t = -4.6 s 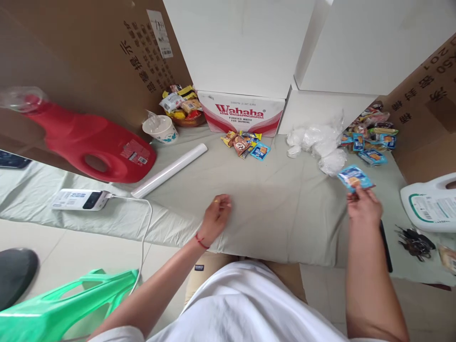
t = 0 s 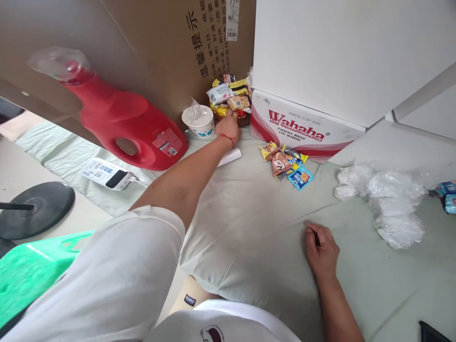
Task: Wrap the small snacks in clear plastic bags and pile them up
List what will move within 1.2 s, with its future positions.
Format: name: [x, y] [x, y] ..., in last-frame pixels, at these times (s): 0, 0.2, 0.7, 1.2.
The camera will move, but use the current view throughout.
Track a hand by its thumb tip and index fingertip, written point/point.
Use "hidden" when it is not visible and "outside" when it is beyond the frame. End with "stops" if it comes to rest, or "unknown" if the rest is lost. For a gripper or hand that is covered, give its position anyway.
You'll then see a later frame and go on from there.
orange basket of assorted snacks: [231, 101] [225, 110] [222, 125] [318, 162]
white paper cup with teal pattern: [199, 122] [193, 128] [183, 138] [208, 146]
left hand: [241, 127]/[239, 118] [235, 135]/[236, 131] [233, 155]/[233, 155] [291, 192]/[279, 184]

